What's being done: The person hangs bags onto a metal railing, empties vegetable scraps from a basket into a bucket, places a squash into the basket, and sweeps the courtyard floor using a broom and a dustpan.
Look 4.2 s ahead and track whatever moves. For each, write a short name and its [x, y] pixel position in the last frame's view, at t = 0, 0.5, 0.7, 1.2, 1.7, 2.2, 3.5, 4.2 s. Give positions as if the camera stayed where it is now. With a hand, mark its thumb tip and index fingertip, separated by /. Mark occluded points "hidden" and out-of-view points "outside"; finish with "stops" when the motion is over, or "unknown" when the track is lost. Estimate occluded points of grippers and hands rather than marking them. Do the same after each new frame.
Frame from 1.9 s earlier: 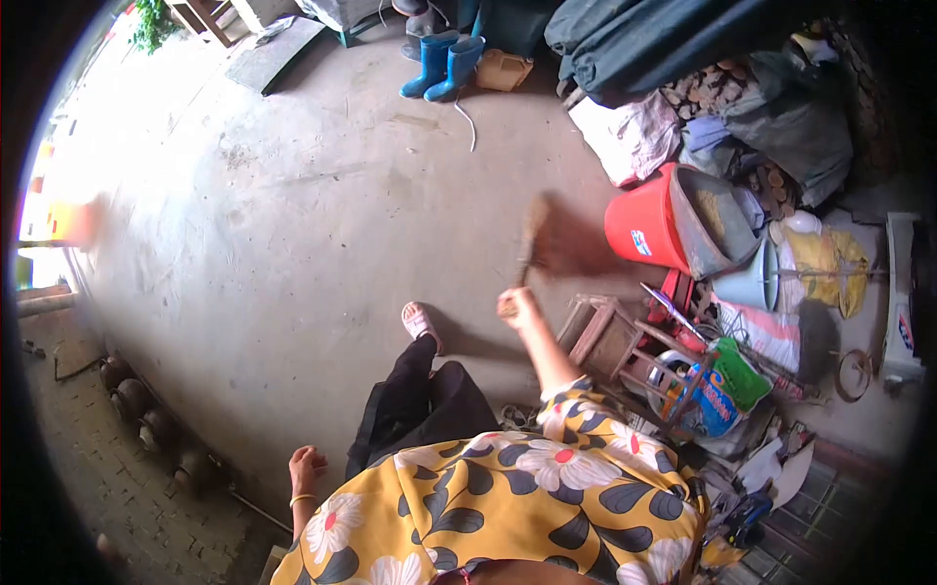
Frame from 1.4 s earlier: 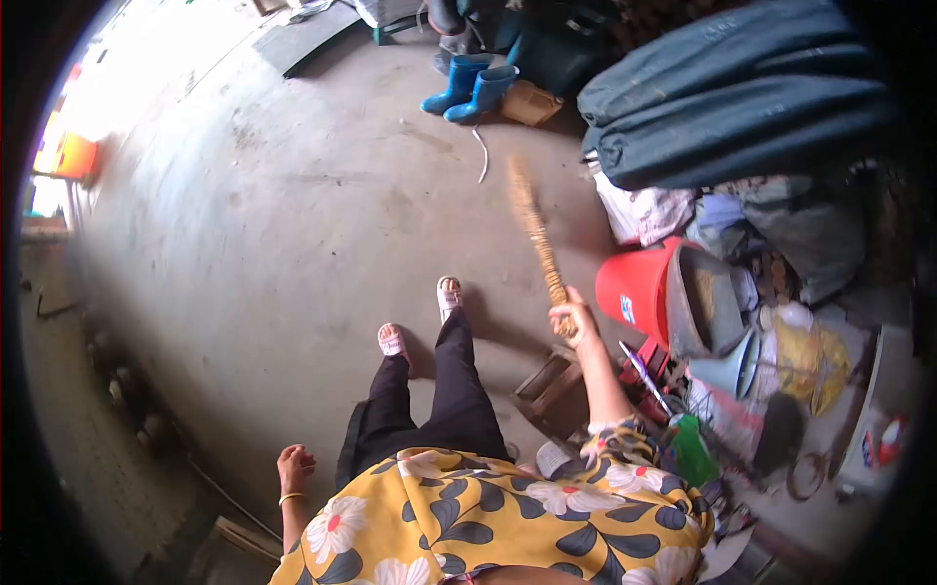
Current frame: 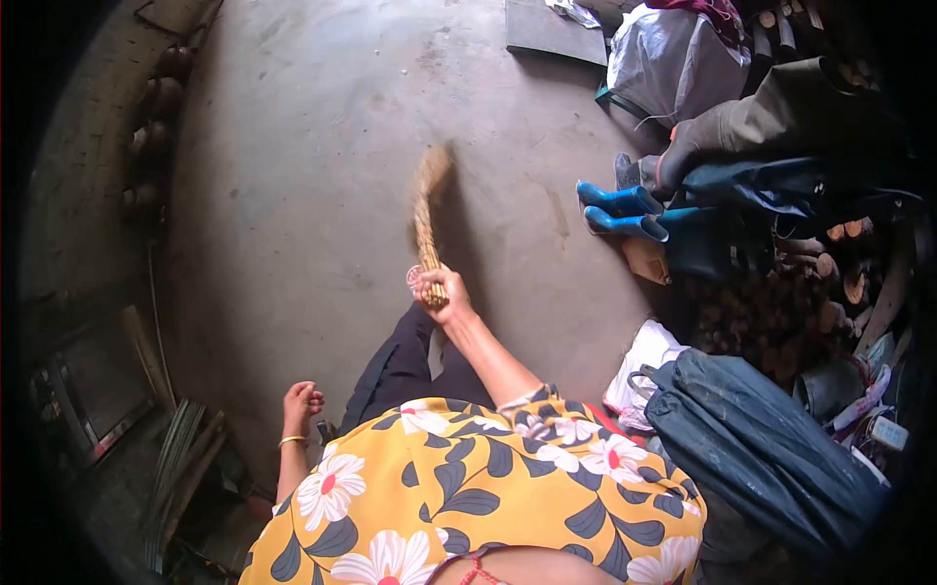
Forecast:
straw hand broom: [425, 222] [564, 117] [603, 95] outside [378, 131] [335, 155] [316, 36] [254, 33]
left hand: [313, 387]/[315, 386] [309, 333]/[312, 333] [321, 315]/[324, 316] [395, 283]/[397, 285] [393, 315]/[397, 315] [408, 369]/[412, 369] [328, 246]/[333, 248] [205, 224]/[211, 226]
right hand: [430, 278]/[434, 270] [572, 184]/[576, 169] [595, 130]/[599, 126] [465, 28]/[467, 26] [459, 154]/[446, 154] [387, 140]/[387, 139] [368, 35]/[363, 35] [291, 16]/[295, 18]

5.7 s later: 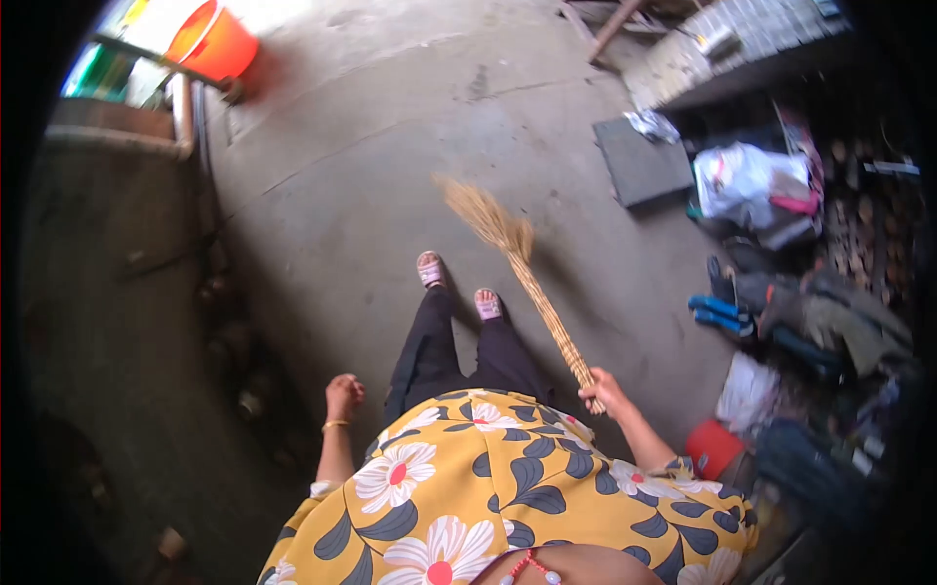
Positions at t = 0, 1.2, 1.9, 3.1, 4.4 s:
straw hand broom: [524, 278] [502, 257] [465, 99] [605, 39] outside
left hand: [354, 378]/[356, 378] [309, 325]/[313, 326] [292, 301]/[297, 302] [372, 119]/[374, 126] [342, 74]/[345, 80]
right hand: [579, 391]/[581, 381] [490, 300]/[493, 302] [485, 165]/[485, 171] [620, 71]/[626, 71] [506, 10]/[510, 12]

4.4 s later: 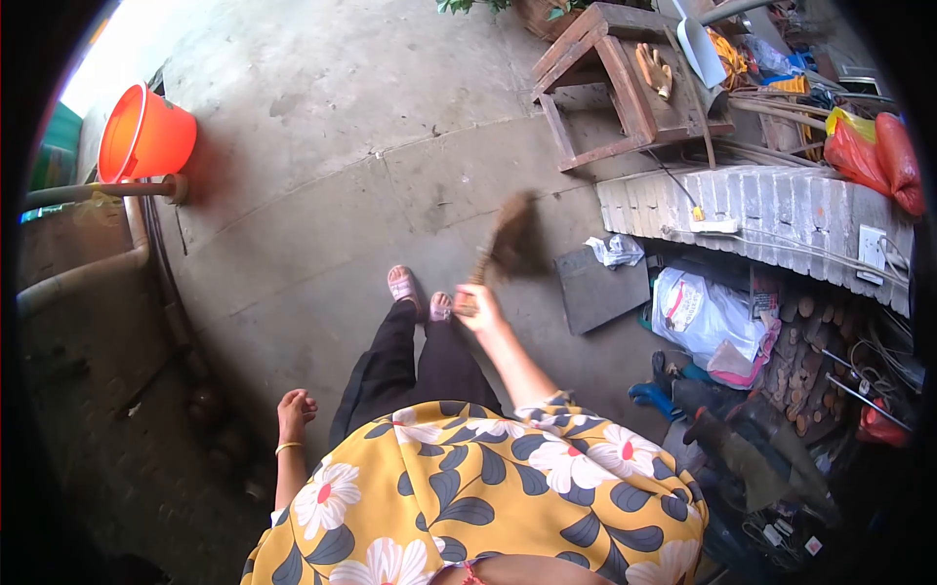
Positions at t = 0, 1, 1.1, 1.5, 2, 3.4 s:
straw hand broom: [489, 256] [632, 227] [628, 206] [630, 177] [594, 146] outside
left hand: [305, 394]/[308, 393] [450, 330]/[448, 332] [442, 326]/[441, 327] [419, 220]/[420, 225] [378, 232]/[380, 235] [477, 228]/[478, 229]
right hand: [465, 288]/[470, 292] [651, 252]/[653, 259] [651, 237]/[651, 244] [663, 199]/[661, 208] [616, 149]/[620, 159] outside

